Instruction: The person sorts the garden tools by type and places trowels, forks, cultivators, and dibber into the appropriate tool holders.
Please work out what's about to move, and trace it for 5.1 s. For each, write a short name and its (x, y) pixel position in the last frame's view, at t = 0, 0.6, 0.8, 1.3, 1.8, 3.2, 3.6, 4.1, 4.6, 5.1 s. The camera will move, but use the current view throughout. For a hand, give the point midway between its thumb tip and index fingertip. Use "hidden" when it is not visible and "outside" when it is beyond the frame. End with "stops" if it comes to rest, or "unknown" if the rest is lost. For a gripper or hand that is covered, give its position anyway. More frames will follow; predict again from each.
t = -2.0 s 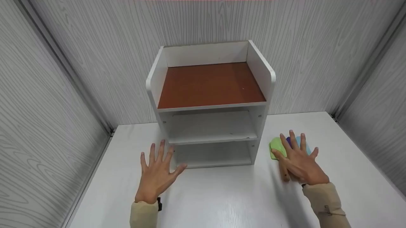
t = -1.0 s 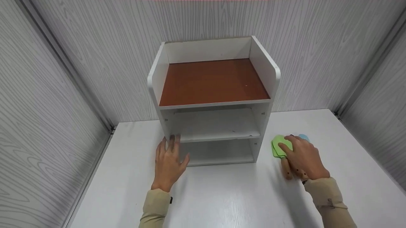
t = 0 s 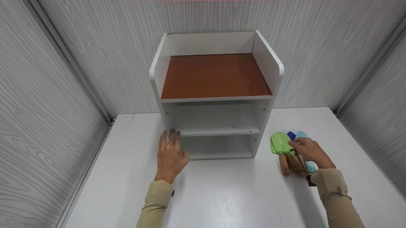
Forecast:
green trowel with wooden handle: (286, 149) (286, 149) (286, 149) (286, 149) (286, 149) (284, 150) (282, 151) (281, 150) (283, 145) (280, 142)
right hand: (287, 139) (290, 135) (289, 137) (290, 141) (291, 142) (282, 153) (281, 152) (282, 152) (282, 148) (281, 148)

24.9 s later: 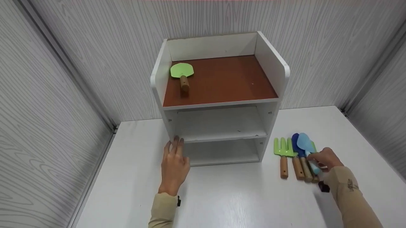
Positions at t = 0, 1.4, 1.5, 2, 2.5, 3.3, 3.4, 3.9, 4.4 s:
light blue trowel: (308, 153) (303, 149) (302, 149) (300, 148) (299, 145) (297, 138) (297, 137) (297, 134) (294, 132)
right hand: (309, 155) (302, 152) (301, 153) (301, 152) (298, 151) (296, 146) (296, 146) (294, 143) (291, 142)

